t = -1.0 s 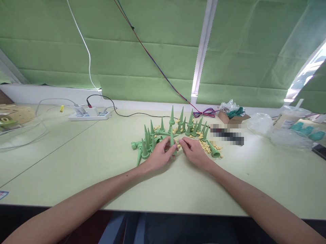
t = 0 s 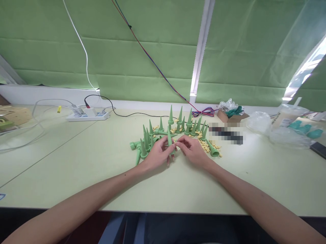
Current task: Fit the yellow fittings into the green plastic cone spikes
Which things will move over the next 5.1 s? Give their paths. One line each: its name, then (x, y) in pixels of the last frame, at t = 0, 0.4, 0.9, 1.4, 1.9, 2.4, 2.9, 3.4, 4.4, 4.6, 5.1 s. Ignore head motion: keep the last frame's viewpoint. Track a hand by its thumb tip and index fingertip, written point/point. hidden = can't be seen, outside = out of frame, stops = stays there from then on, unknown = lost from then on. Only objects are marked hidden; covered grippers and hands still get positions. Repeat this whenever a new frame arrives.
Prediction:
right hand: (177, 142)/(177, 147) (176, 144)/(175, 144) (176, 143)/(176, 147) (177, 142)/(182, 151) (178, 140)/(183, 151) (178, 140)/(184, 153) (178, 141)/(178, 145) (178, 142)/(181, 149) (178, 141)/(182, 150) (178, 140)/(183, 152) (178, 139)/(185, 153)

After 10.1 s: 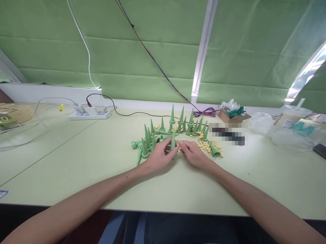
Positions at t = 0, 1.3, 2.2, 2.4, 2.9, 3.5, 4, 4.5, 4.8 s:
green plastic cone spike: (173, 142) (173, 144) (173, 146) (173, 147) (173, 147) (175, 149) stops
left hand: (180, 147)/(174, 151) (177, 148)/(171, 152) (178, 148)/(179, 147) (176, 148)/(181, 145) (175, 147)/(180, 147) (173, 148)/(179, 149) stops

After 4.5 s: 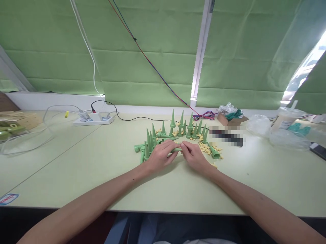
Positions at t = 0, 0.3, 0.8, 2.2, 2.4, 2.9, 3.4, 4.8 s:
green plastic cone spike: (176, 150) (178, 151) (180, 152) (175, 150) (174, 151) (176, 151) (179, 148) (183, 135)
right hand: (180, 144)/(186, 153) (180, 144)/(186, 153) (177, 145)/(185, 153) (178, 146)/(178, 149) (177, 147)/(178, 150) (177, 148)/(177, 151) (182, 144)/(181, 147) (187, 131)/(184, 133)

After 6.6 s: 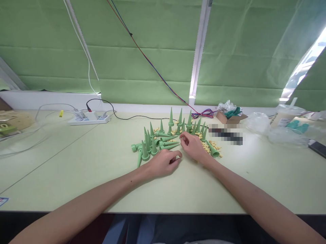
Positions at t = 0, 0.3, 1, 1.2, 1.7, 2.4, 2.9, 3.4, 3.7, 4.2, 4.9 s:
green plastic cone spike: (169, 147) (169, 147) (168, 149) (174, 151) (175, 139) (172, 145) (174, 160) (175, 164) (174, 166) (174, 166) (174, 160)
left hand: (179, 160)/(181, 163) (178, 159)/(180, 162) (180, 168)/(171, 173) (179, 166)/(171, 171) (176, 146)/(173, 143) (172, 142)/(169, 136) (177, 154)/(176, 154) (178, 158)/(178, 159) (179, 159)/(177, 161) (178, 160)/(178, 161) (178, 152)/(177, 152)
right hand: (183, 140)/(180, 141) (182, 138)/(179, 137) (176, 150)/(171, 151) (179, 151)/(176, 152) (179, 143)/(176, 139) (180, 149)/(173, 145) (180, 149)/(171, 139) (180, 149)/(172, 141) (180, 147)/(175, 145) (183, 144)/(179, 146) (186, 146)/(182, 146)

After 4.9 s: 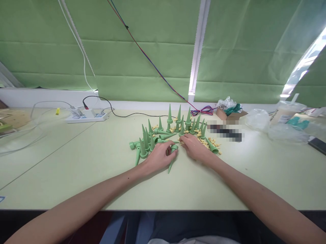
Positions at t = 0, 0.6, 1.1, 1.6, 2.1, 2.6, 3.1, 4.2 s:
green plastic cone spike: (172, 157) (169, 155) (168, 156) (171, 155) (171, 154) (172, 153) (174, 150) (174, 150)
left hand: (177, 150)/(176, 150) (174, 148)/(174, 147) (174, 147)/(174, 148) (176, 143)/(174, 147) (176, 142)/(174, 146) (175, 141)/(172, 144) (174, 139)/(171, 143) (174, 138)/(171, 144)
right hand: (185, 144)/(181, 144) (190, 144)/(182, 143) (184, 142)/(184, 144) (183, 147)/(184, 149) (179, 150)/(180, 151) (179, 146)/(179, 151) (179, 138)/(176, 142) (179, 139)/(177, 142)

